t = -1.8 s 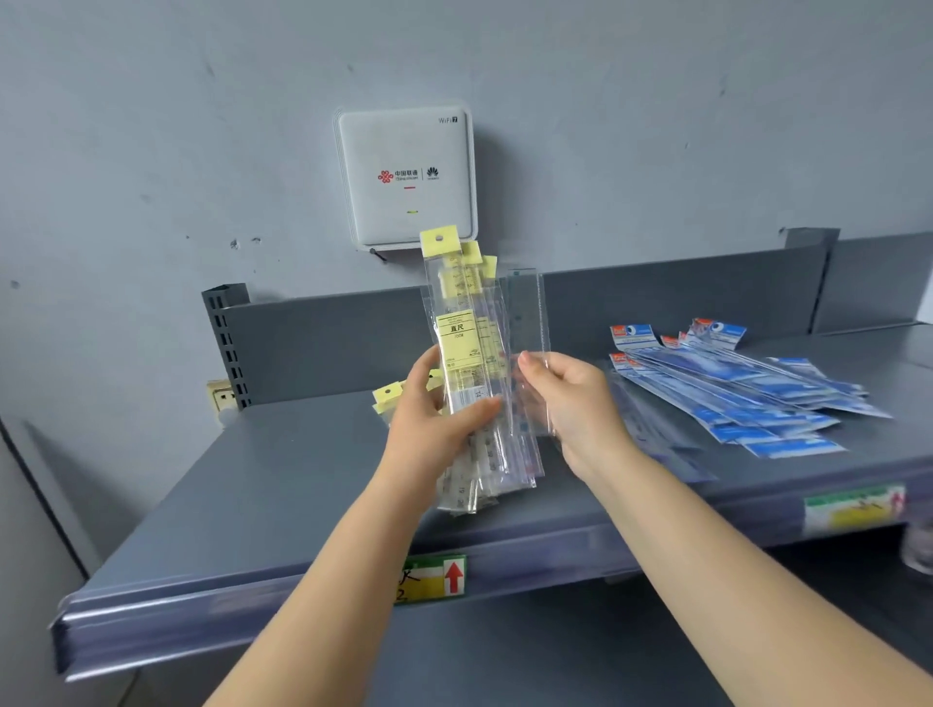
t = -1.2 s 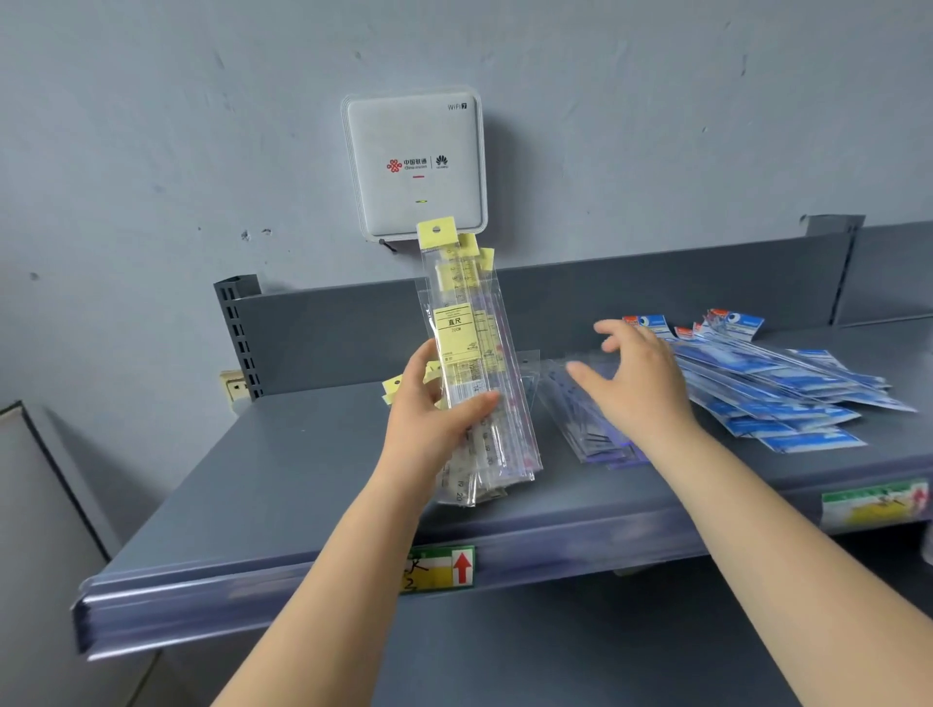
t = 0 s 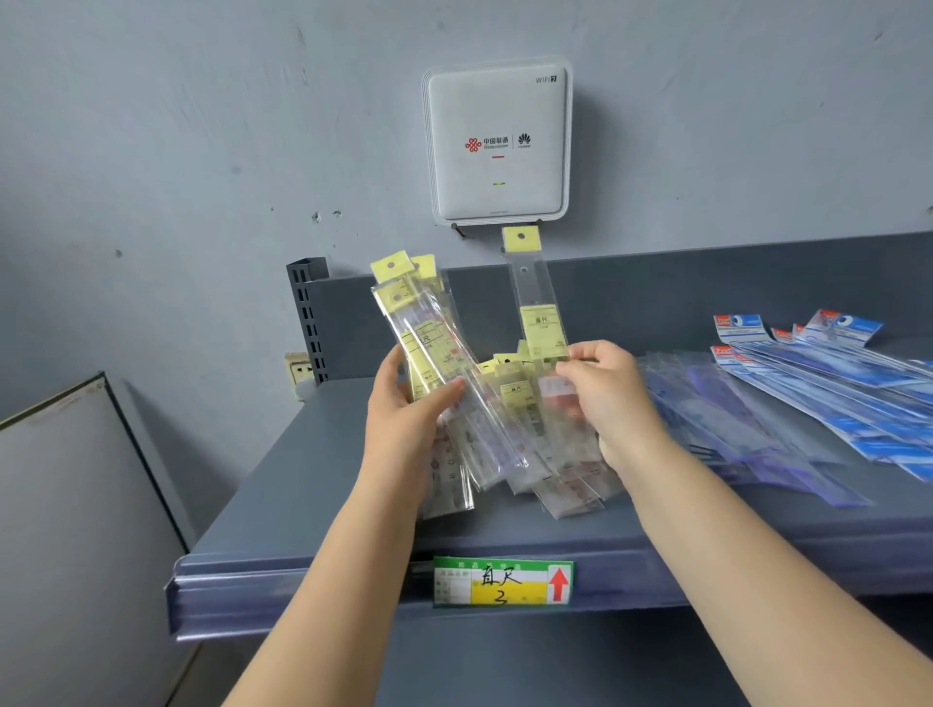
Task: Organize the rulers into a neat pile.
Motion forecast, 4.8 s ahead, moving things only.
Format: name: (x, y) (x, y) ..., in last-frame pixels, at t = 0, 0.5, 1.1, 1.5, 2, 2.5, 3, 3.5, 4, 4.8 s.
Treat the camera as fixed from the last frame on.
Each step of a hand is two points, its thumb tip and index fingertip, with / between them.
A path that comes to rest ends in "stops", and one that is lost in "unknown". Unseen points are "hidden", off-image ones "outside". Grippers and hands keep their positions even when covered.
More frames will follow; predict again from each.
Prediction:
bunch of mixed packaged rulers: (445, 379) (465, 378) (526, 367) (503, 367) (464, 373) (482, 370) (460, 375) (482, 368) (492, 351) (487, 349)
purple packaged ruler: (469, 386) (495, 385) (695, 409) hidden hidden hidden hidden hidden hidden hidden
yellow-label ruler: hidden hidden (523, 363) (508, 359) (567, 352) hidden hidden hidden hidden hidden
yellow-label ruler: hidden hidden hidden hidden (464, 354) (502, 355) (551, 355) hidden hidden hidden
yellow-label ruler: hidden hidden hidden hidden hidden hidden (455, 375) (476, 368) (548, 331) hidden
left hand: (465, 385)/(412, 341) (491, 388)/(457, 336) (551, 379)/(523, 324) (535, 386)/(500, 330) (491, 373)/(450, 325) (517, 382)/(474, 326) (491, 371)/(439, 330) (512, 373)/(468, 326) (502, 384)/(472, 328) (509, 376)/(466, 321)
right hand: (564, 367)/(559, 355) (483, 406)/(504, 389) (688, 404)/(718, 380) (511, 428)/(545, 400) (562, 384)/(577, 383) (520, 406)/(533, 390) (564, 399)/(585, 390) (483, 440)/(526, 383) (530, 388)/(557, 424) (517, 378)/(530, 357)

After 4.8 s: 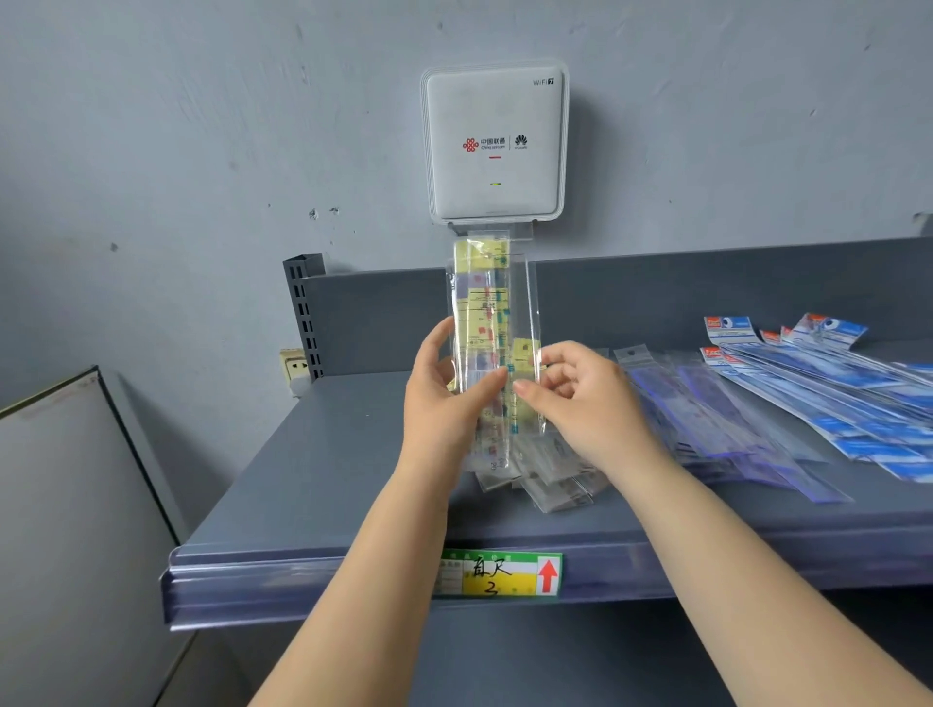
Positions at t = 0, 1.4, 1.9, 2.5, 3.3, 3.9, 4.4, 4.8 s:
bunch of mixed packaged rulers: (481, 347) (473, 347) (497, 351) (464, 343) (477, 339) (481, 352) (504, 367) hidden
pile of yellow-label rulers: (536, 452) (536, 452) (536, 452) (536, 452) (536, 452) (536, 452) (536, 452) (531, 431)
clear packaged ruler: (519, 350) (684, 404) hidden hidden hidden hidden hidden hidden
purple packaged ruler: hidden (520, 334) (678, 395) (678, 395) (678, 395) hidden hidden hidden
yellow-label ruler: hidden (470, 335) (492, 340) (538, 315) hidden hidden hidden hidden
clear packaged ruler: hidden hidden hidden (460, 350) (524, 341) (656, 398) hidden hidden
left hand: (502, 374)/(461, 319) (492, 379)/(461, 321) (516, 378)/(472, 322) (486, 366)/(451, 321) (513, 374)/(474, 329) (511, 378)/(483, 352) (495, 373)/(466, 351) (522, 413)/(507, 388)
right hand: (510, 375)/(524, 355) (511, 385)/(530, 368) (675, 402)/(703, 365) (519, 380)/(530, 365) (536, 398)/(543, 392) (631, 374)/(648, 358) (517, 417)/(534, 388) (561, 397)/(559, 423)

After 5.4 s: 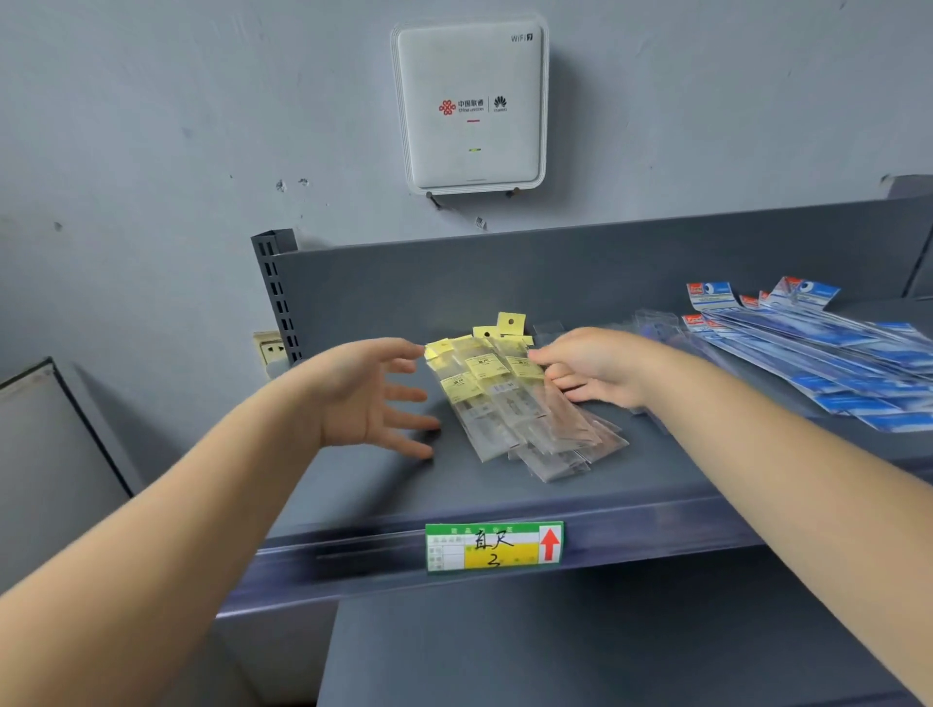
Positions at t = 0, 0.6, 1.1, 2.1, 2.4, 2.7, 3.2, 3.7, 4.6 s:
pile of yellow-label rulers: (510, 401) (481, 393) (486, 381) (412, 246) (429, 260) (411, 266) (385, 378) (386, 369) (404, 377)
left hand: (424, 360)/(429, 378) (433, 330)/(446, 368) (440, 341)/(457, 363) (445, 286)/(414, 196) (450, 299)/(418, 217) (438, 298)/(412, 242) (397, 382)/(403, 301) (409, 397)/(396, 375) (414, 401)/(409, 369)
right hand: (521, 359)/(525, 364) (501, 340)/(501, 362) (463, 372)/(462, 376) (419, 304)/(436, 235) (423, 336)/(443, 266) (437, 338)/(427, 264) (450, 400)/(437, 374) (447, 366)/(435, 288) (450, 395)/(445, 357)

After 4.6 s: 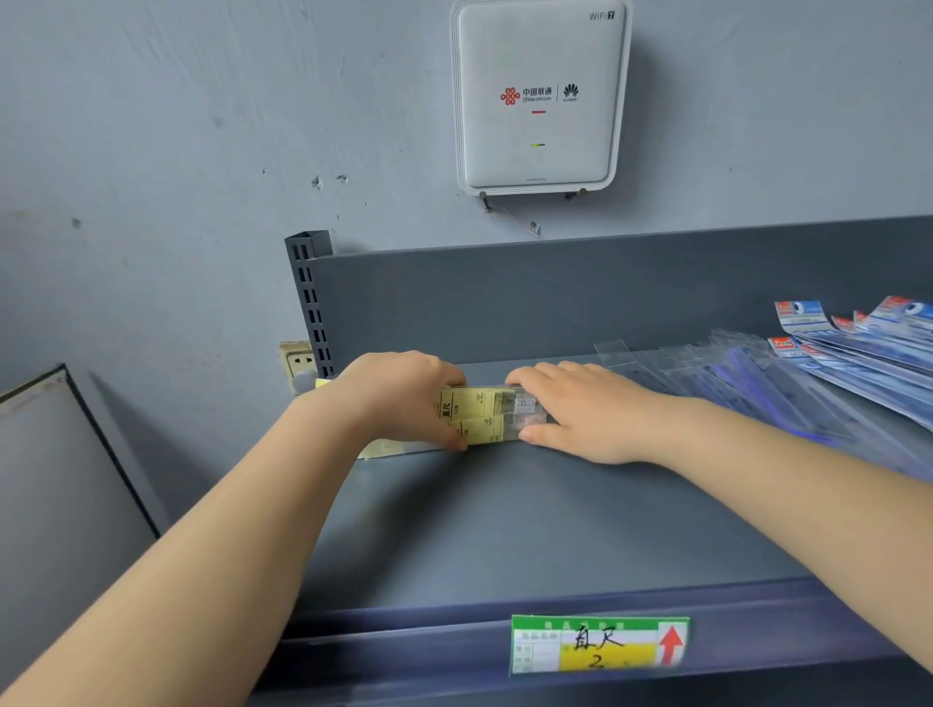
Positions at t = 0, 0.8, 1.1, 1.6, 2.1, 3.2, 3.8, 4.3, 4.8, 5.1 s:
pile of yellow-label rulers: (478, 417) (455, 429) (460, 421) (462, 414) (453, 417) (457, 425) (464, 421) (468, 417) (476, 415) (471, 372)
left hand: (471, 435)/(462, 394) (401, 446)/(406, 361) (376, 440)/(368, 350) (386, 444)/(366, 410) (396, 431)/(373, 386) (395, 445)/(385, 407) (406, 443)/(395, 391) (468, 421)/(448, 386) (465, 421)/(448, 396) (468, 373)/(460, 334)
right hand: (513, 428)/(503, 382) (506, 422)/(499, 380) (508, 415)/(504, 381) (519, 409)/(518, 379) (439, 401)/(438, 369) (456, 402)/(448, 391) (487, 428)/(473, 386) (518, 425)/(500, 369) (551, 420)/(547, 379) (489, 396)/(493, 374)

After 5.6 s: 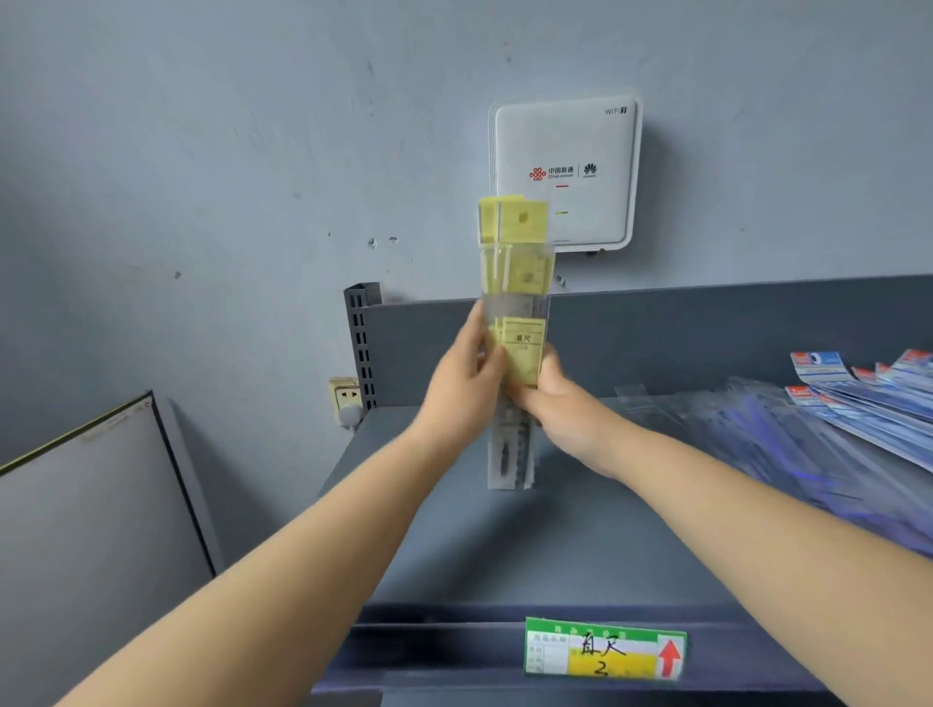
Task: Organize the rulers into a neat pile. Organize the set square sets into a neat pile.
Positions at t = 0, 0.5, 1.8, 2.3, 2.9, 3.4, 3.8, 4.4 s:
pile of yellow-label rulers: (515, 344) (519, 343) (491, 402) (477, 447) (482, 447) (480, 429) stops
pile of clear and purple rulers: (780, 449) (780, 449) (780, 449) (780, 449) (780, 449) (780, 449) (852, 477) (832, 469)
left hand: (500, 342)/(504, 292) (499, 382)/(493, 310) (480, 442)/(486, 414) (466, 451)/(465, 459) (464, 397)/(455, 400) (573, 404)/(579, 368) (738, 468)/(713, 430) (704, 456)/(703, 435)
right hand: (493, 371)/(501, 332) (502, 391)/(522, 305) (509, 443)/(482, 439) (496, 459)/(484, 458) (500, 430)/(483, 419) (670, 416)/(650, 380) (830, 469)/(805, 444) (794, 429)/(766, 428)

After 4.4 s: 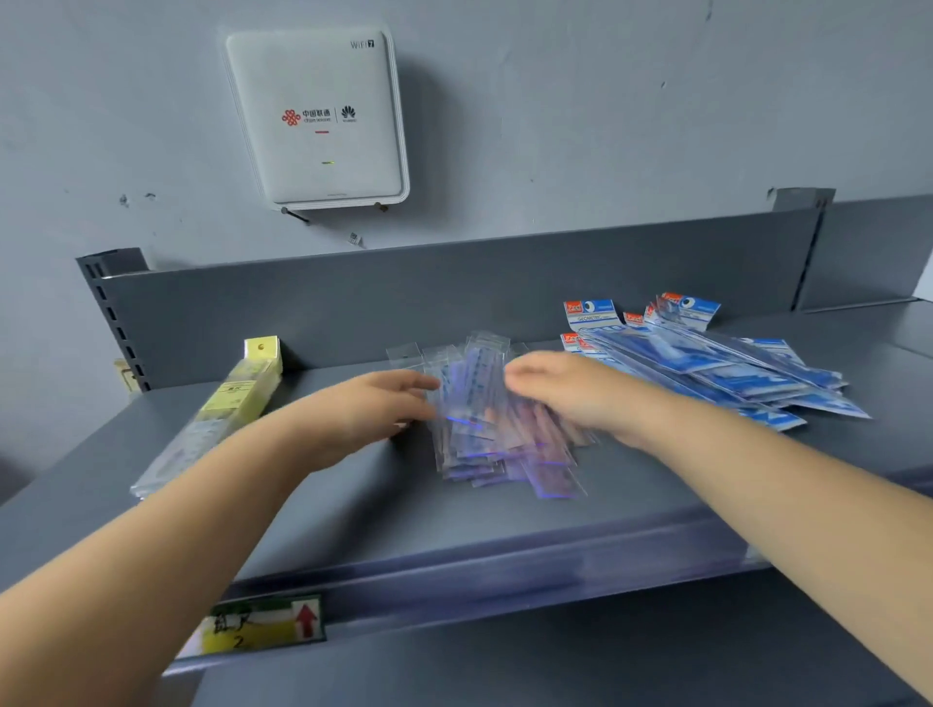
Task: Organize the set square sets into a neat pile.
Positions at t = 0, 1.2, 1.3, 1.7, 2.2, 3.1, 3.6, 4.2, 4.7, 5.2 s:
pile of clear and purple rulers: (499, 415) (468, 394) (468, 388) (468, 393) (466, 397) (438, 272) (444, 326) (410, 337) (410, 418) (408, 416)
left hand: (434, 412)/(446, 390) (400, 319)/(409, 370) (407, 323)/(412, 374) (415, 335)/(442, 371) (432, 374)/(451, 381) (425, 288)/(405, 211) (445, 338)/(440, 281) (414, 358)/(418, 306) (367, 426)/(368, 304) (382, 443)/(372, 404)
right hand: (502, 378)/(496, 378) (488, 332)/(486, 373) (474, 336)/(465, 366) (444, 373)/(452, 376) (441, 382)/(443, 386) (438, 311)/(437, 241) (427, 392)/(431, 309) (420, 390)/(406, 336) (443, 440)/(438, 397) (437, 432)/(434, 367)

